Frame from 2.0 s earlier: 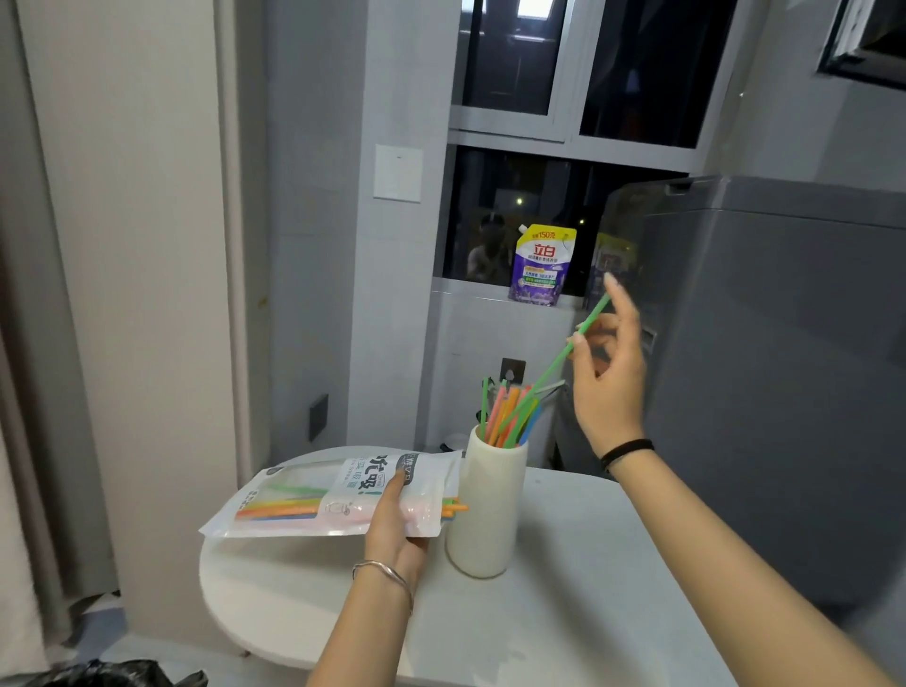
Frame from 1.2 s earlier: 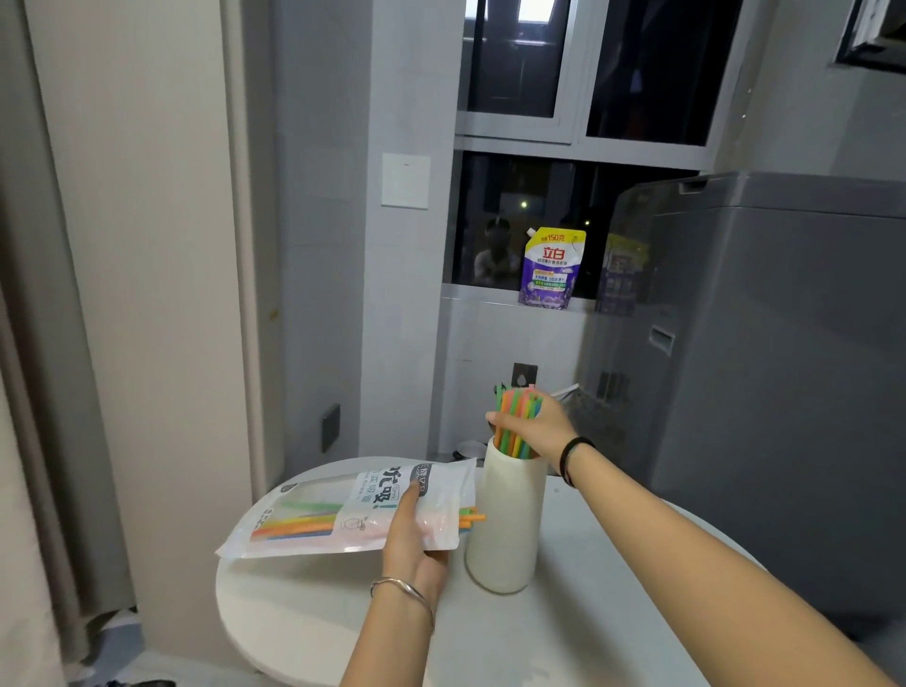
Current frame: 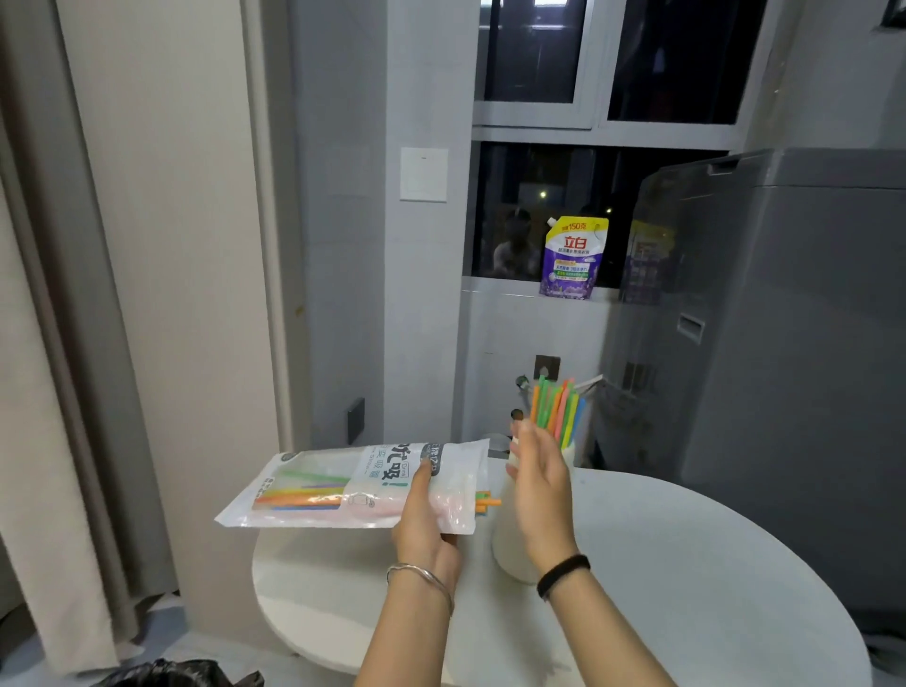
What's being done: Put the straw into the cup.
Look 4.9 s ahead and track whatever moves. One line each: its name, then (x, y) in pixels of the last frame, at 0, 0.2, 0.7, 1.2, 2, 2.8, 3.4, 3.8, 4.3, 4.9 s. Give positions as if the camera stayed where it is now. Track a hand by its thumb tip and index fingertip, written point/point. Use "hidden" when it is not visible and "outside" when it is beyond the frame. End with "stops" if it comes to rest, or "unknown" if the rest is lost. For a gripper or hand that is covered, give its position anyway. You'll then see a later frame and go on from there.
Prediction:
clear plastic straw wrapper: (361, 489) (342, 436) (354, 433) (346, 496) (360, 500) (345, 502) (383, 493) stops
bunch of purple, green, yellow and pink straws: hidden hidden (400, 462) (423, 494) (507, 483) (589, 472) (630, 448) (669, 335) (571, 378) (552, 420)
left hand: (435, 459)/(430, 458) (440, 445)/(420, 447) (451, 453)/(431, 458) (432, 465)/(425, 470) (437, 468)/(428, 471) (433, 473)/(424, 477) (467, 474)/(454, 472) (458, 478)/(467, 482) (454, 472)/(456, 473) (454, 471)/(453, 471)
right hand: (520, 422)/(508, 418) (509, 475)/(466, 475) (486, 481)/(464, 480) (495, 470)/(495, 479) (524, 457)/(521, 462) (587, 434)/(561, 456) (561, 429)/(543, 458) (620, 328)/(606, 361) (536, 374)/(554, 387) (533, 409)/(534, 372)

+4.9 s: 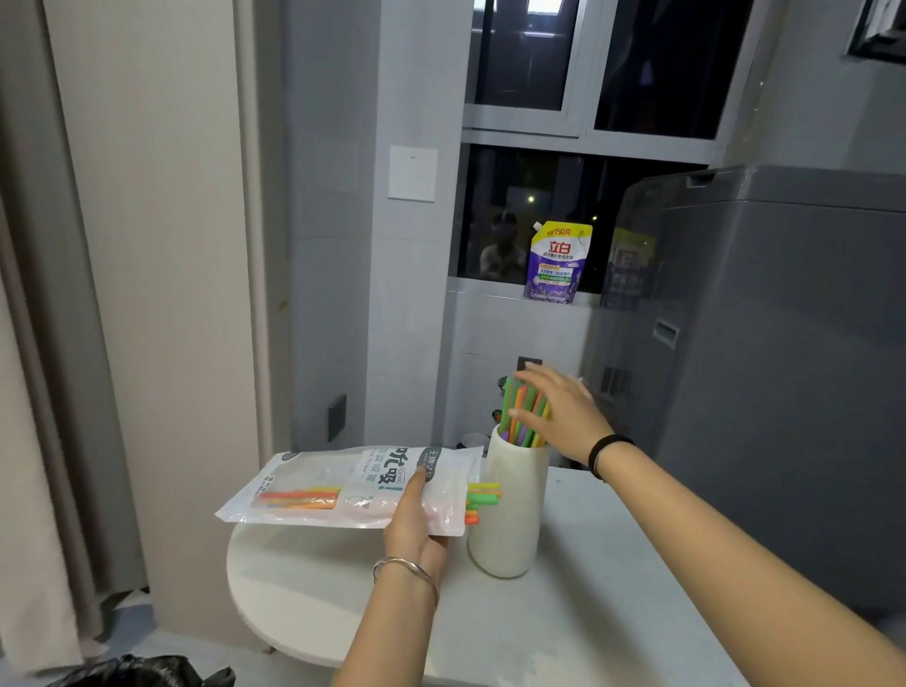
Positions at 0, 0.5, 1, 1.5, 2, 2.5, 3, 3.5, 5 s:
clear plastic straw wrapper: (355, 489) (321, 438) (310, 489) (315, 499) (341, 498) (345, 497) (343, 494) (351, 491) (364, 408)
bunch of yellow, orange and green straws: hidden (385, 466) (427, 492) (494, 480) (573, 456) (631, 344) (572, 334) (546, 353) hidden
left hand: (433, 467)/(432, 467) (419, 450)/(401, 449) (398, 465)/(394, 468) (402, 468)/(406, 473) (419, 467)/(416, 467) (424, 464)/(415, 463) (420, 460)/(412, 460) (427, 461)/(413, 462) (453, 447)/(434, 447)
right hand: (512, 407)/(514, 371) (487, 467)/(467, 484) (522, 457)/(521, 487) (520, 463)/(521, 489) (542, 436)/(534, 461) (602, 329)/(590, 355) (558, 316)/(560, 353) (523, 339)/(530, 370) (498, 489)/(462, 481)

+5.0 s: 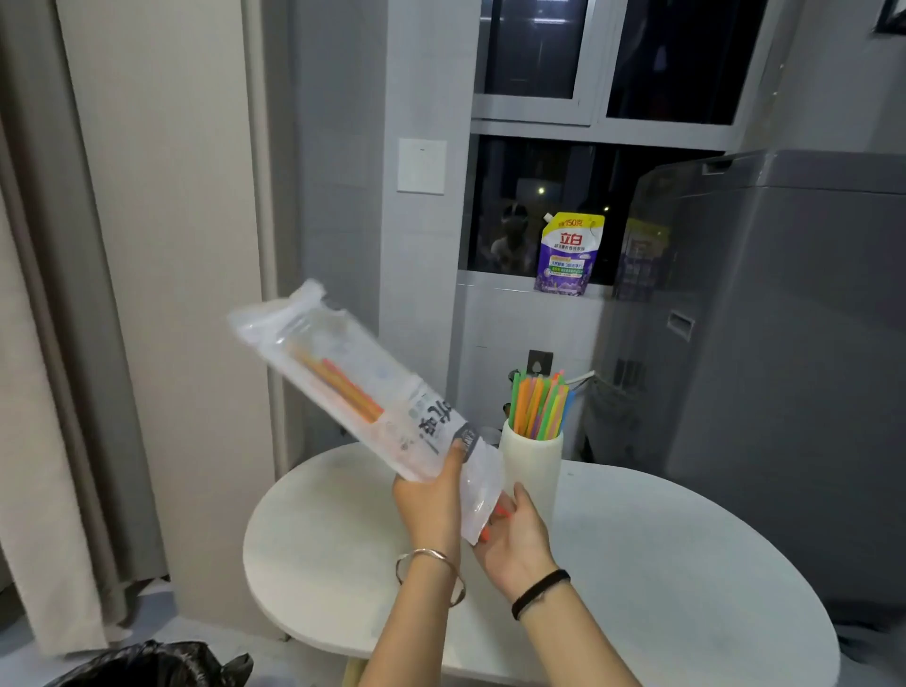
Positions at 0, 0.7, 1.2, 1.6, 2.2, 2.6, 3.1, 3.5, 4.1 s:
clear plastic straw wrapper: (375, 401) (334, 468) (341, 481) (342, 487) (359, 486) (368, 488) (361, 486) (359, 481) (366, 484)
bunch of orange, yellow and green straws: (403, 450) (413, 480) (469, 488) (495, 484) (552, 484) (630, 409) (595, 323) (548, 376) (557, 380)
bunch of pink, blue and orange straws: hidden hidden hidden hidden hidden (413, 504) (343, 505) stops
left hand: (465, 440)/(445, 440) (423, 454)/(411, 459) (425, 457)/(415, 461) (424, 462)/(414, 465) (442, 467)/(427, 469) (443, 462)/(436, 459) (437, 459)/(434, 455) (433, 457)/(428, 453) (440, 460)/(434, 456)
right hand: (510, 482)/(474, 473) (483, 476)/(482, 490) (519, 460)/(517, 473) (560, 449)/(557, 473) (522, 459)/(516, 475) (597, 382)/(584, 413) (570, 308)/(572, 348) (521, 350)/(544, 366) (561, 327)/(544, 355)

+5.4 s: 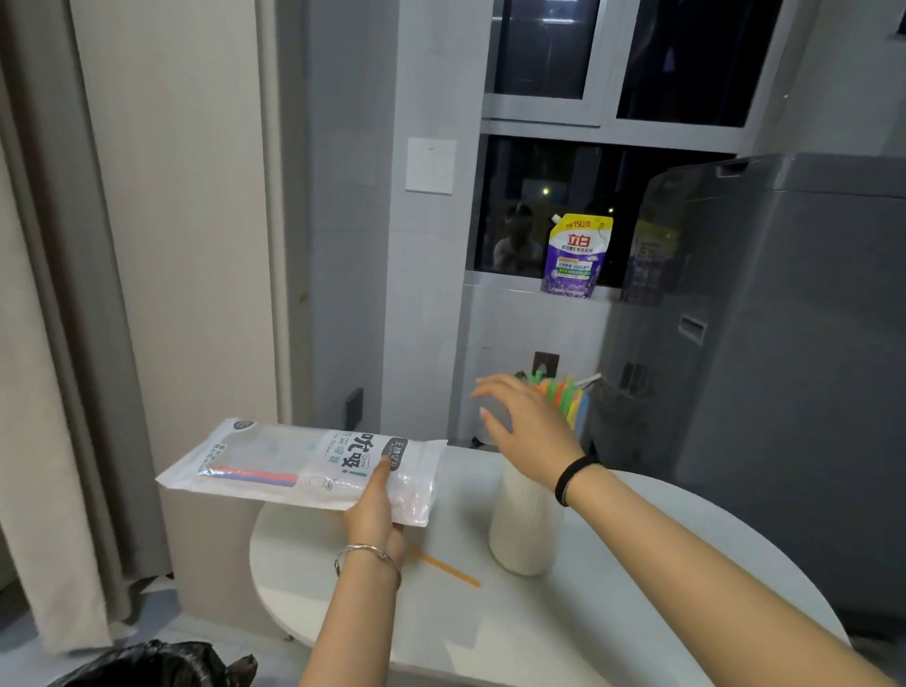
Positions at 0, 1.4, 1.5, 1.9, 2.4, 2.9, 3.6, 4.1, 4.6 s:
clear plastic straw wrapper: (307, 467) (272, 464) (283, 462) (324, 461) (338, 462) (424, 390) (277, 461) (330, 474) (378, 471)
single orange straw: (422, 558) (592, 306) (588, 331) hidden hidden hidden hidden hidden hidden
bunch of pink, blue and orange straws: (294, 480) (250, 479) (263, 477) (301, 472) (317, 472) (442, 434) (452, 490) (551, 479) (628, 440)
left hand: (398, 458)/(391, 454) (357, 443)/(355, 436) (368, 443)/(365, 435) (400, 445)/(398, 438) (415, 446)/(409, 441) (468, 454)/(444, 453) (381, 454)/(365, 458) (397, 457)/(397, 460) (438, 457)/(435, 455)
right hand: (483, 406)/(471, 393) (581, 326)/(579, 316) (581, 344)/(577, 337) (555, 353)/(579, 291) (536, 388)/(529, 373) (459, 521)/(437, 508) (512, 468)/(519, 474) (556, 451)/(531, 469) (562, 421)/(538, 451)

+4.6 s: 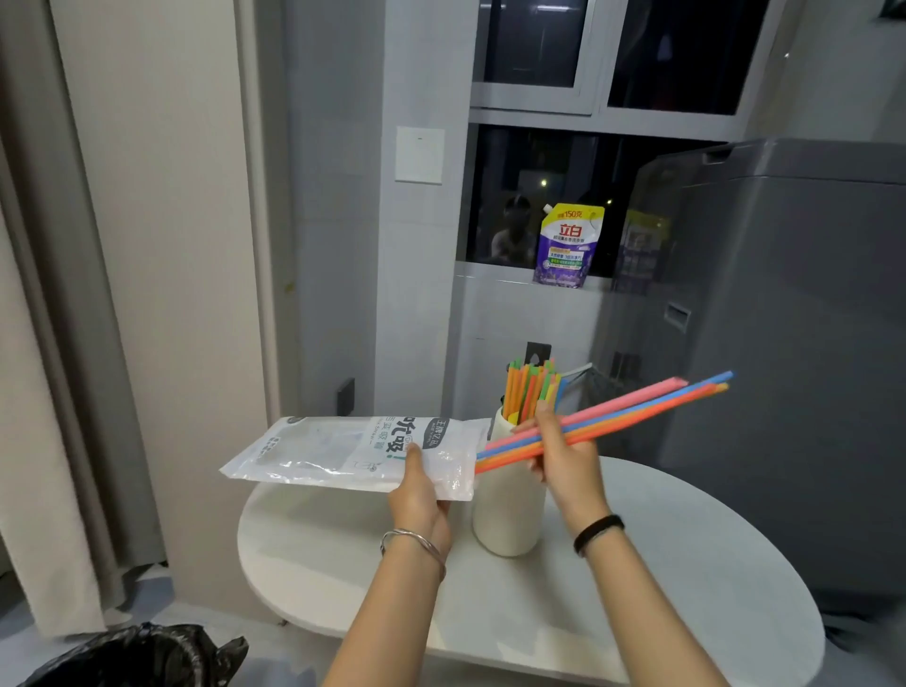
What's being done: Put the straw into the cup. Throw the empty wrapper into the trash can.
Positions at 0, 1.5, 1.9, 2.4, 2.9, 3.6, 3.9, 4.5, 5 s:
clear plastic straw wrapper: (361, 455) (350, 457) (349, 458) (351, 457) (372, 440) (386, 482) (366, 523) (318, 537) (100, 616)
bunch of pink, blue and orange straws: (602, 421) (537, 368) (529, 382) (523, 400) hidden hidden hidden hidden hidden
left hand: (420, 440)/(418, 439) (411, 441)/(406, 437) (411, 440)/(406, 438) (409, 441)/(405, 438) (421, 430)/(415, 428) (341, 465)/(314, 407) (323, 520)/(316, 455) (281, 521)/(292, 497) (69, 628)/(54, 628)
right hand: (538, 403)/(516, 433) (524, 343)/(551, 289) (510, 361)/(539, 298) (507, 370)/(516, 326) (500, 359)/(493, 345) (424, 469)/(424, 422) (403, 503)/(394, 458) (370, 464)/(367, 480) (297, 496)/(300, 479)

